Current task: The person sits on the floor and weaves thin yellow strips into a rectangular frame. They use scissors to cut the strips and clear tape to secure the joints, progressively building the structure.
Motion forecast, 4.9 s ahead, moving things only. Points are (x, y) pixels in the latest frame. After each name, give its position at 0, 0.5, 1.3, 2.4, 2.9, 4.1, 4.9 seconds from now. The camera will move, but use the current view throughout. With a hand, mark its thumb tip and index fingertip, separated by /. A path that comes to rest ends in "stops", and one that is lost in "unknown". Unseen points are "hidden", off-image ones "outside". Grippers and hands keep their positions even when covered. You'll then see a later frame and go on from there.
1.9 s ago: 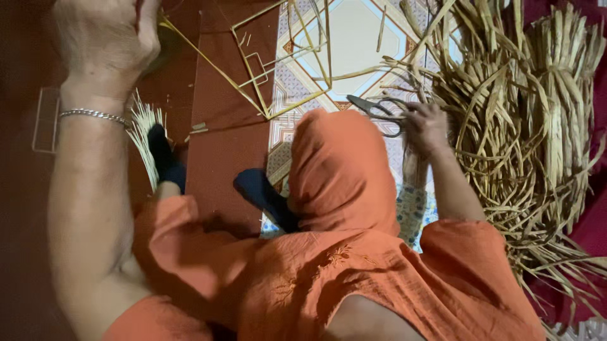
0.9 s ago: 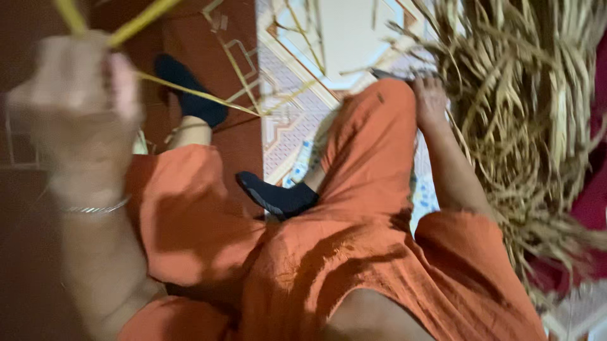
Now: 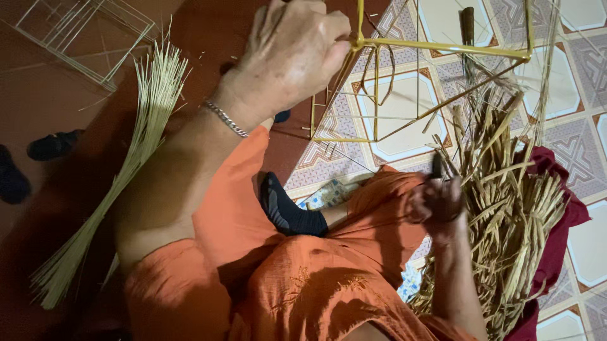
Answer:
black metal scissors: (439, 188) (383, 149) (365, 116) (315, 185) (329, 176) stops
yellow-taped rectangular wire frame: (408, 62) (408, 59) (407, 53) (388, 99) (388, 99) (347, 43) (393, 57)
roll of yellow tape: hidden (320, 62) (317, 64) (275, 117) (287, 143) (299, 185) (269, 102)
left hand: (340, 41)/(337, 38) (341, 52)/(338, 49) (341, 51)/(337, 51) (306, 93)/(301, 91) (315, 141)/(310, 137) (312, 185)/(308, 183) (290, 81)/(288, 80)
right hand: (458, 180)/(427, 185) (406, 163)/(365, 124) (363, 121)/(349, 93) (311, 182)/(317, 166) (391, 133)/(403, 130) outside (489, 36)/(471, 38)

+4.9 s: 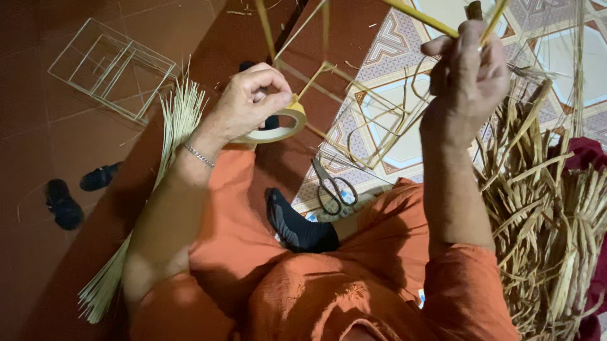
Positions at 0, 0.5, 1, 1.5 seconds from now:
yellow-taped rectangular wire frame: (370, 66) (402, 68) (399, 61) (411, 32)
roll of yellow tape: (269, 121) (302, 108) (323, 100) (340, 80)
left hand: (287, 100)/(285, 99) (314, 76)/(319, 76) (343, 90)/(353, 77) (328, 120)/(330, 67)
right hand: (475, 31)/(457, 36) (441, 77)/(428, 81) (362, 86)/(372, 82) (401, 36)/(405, 42)

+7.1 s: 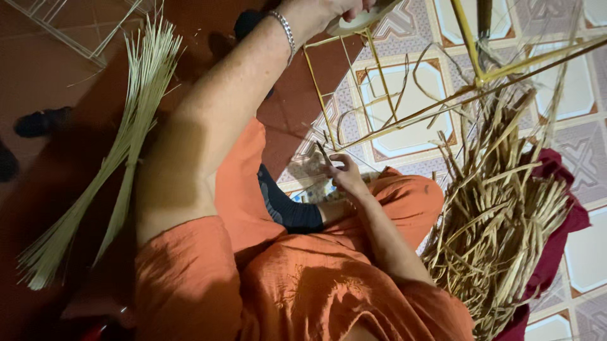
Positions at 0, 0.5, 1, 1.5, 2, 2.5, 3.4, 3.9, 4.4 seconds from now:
black metal scissors: (329, 165) (497, 110) (493, 16) (493, 11) (493, 14) (493, 14) (498, 28) (489, 28) (489, 24)
yellow-taped rectangular wire frame: (427, 66) (431, 49) (422, 57) (421, 60) (424, 58) (420, 59) stops
roll of yellow tape: (362, 13) outside outside (404, 6) (405, 8) (403, 7) (402, 11) stops
left hand: (366, 13)/(366, 14) outside/(396, 4) outside/(412, 2) outside/(413, 8) outside/(413, 9) outside/(411, 14) outside/(409, 14) outside/(409, 18) outside/(406, 18)
right hand: (323, 166)/(330, 154) (533, 138)/(440, 136) outside outside outside outside/(465, 1) outside outside outside

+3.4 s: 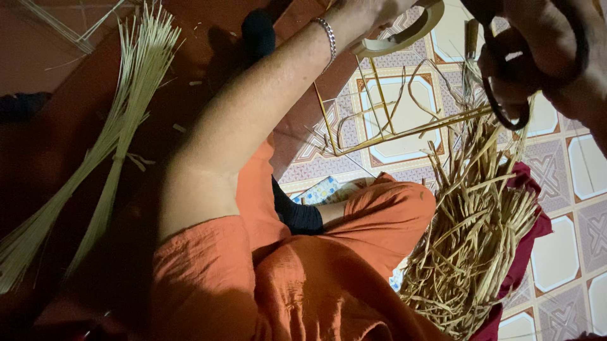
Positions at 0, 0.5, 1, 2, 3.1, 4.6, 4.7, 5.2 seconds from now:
black metal scissors: (520, 55) (511, 53) (511, 51) (485, 76) (375, 179) stops
yellow-taped rectangular wire frame: (417, 76) (414, 79) (414, 77) (398, 77) (374, 113) (379, 99) (379, 97) (375, 113)
roll of yellow tape: (403, 27) (405, 31) (401, 30) hidden (355, 142) (303, 46) (300, 83) (323, 166)
left hand: (420, 4)/(409, 30) (420, 8)/(409, 34) (416, 7)/(405, 34) (374, 5)/(360, 24) (363, 139)/(362, 138) (276, 3)/outside (282, 40)/(278, 36) (327, 167)/(328, 165)
right hand: (495, 10)/outside (482, 10)/outside (481, 7)/outside (448, 77)/(451, 25) (342, 159)/(346, 153) (433, 115)/(412, 112) (435, 105)/(412, 102) (393, 154)/(389, 148)

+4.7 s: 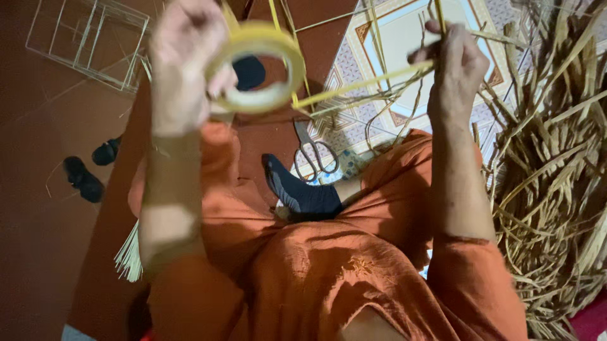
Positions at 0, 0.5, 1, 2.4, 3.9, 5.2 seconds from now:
yellow-taped rectangular wire frame: (360, 47) (353, 70) (353, 70) (337, 74) (348, 70) (358, 65)
roll of yellow tape: (256, 68) (326, 143) (338, 156) (332, 119) (264, 103) (296, 102)
left hand: (215, 33)/(214, 29) (330, 143)/(331, 140) (348, 154)/(352, 143) (343, 135)/(338, 123) (300, 105)/(280, 102) (314, 106)/(309, 109)
right hand: (457, 25)/(427, 31) (415, 105)/(410, 99) (361, 147)/(364, 144) (379, 84)/(373, 83) (395, 82)/(389, 84) (381, 89)/(381, 78)

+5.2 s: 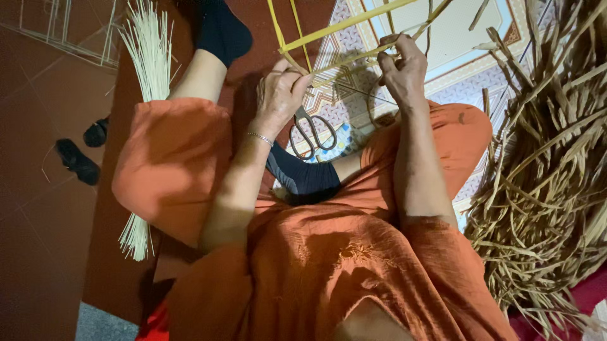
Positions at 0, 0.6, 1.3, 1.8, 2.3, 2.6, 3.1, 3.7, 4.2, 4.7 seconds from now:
black metal scissors: (309, 131) (309, 131) (309, 131) (309, 131) (309, 131) (309, 131) (309, 131) (317, 125) (343, 123) (339, 111)
yellow-taped rectangular wire frame: (356, 27) (364, 27) (366, 27) (365, 27) (365, 30) (370, 27) (375, 33) (397, 22) (400, 14) (402, 12)
roll of yellow tape: (289, 72) (290, 76) (295, 81) (297, 82) (296, 82) (298, 78) (305, 86) (296, 84) hidden hidden
left hand: (309, 76)/(303, 79) (315, 77)/(309, 81) (313, 77)/(307, 75) (313, 75)/(320, 69) (320, 79)/(319, 73) (319, 72)/(319, 75) (319, 92)/(318, 67) (316, 75)/(310, 69) (317, 73)/(314, 72) (318, 77)/(313, 79)
right hand: (382, 53)/(383, 40) (356, 63)/(350, 68) (357, 58)/(354, 50) (352, 53)/(354, 43) (355, 56)/(351, 59) (360, 54)/(354, 60) (354, 90)/(349, 94) (328, 137)/(332, 119) (360, 124)/(349, 120) (345, 112)/(339, 101)

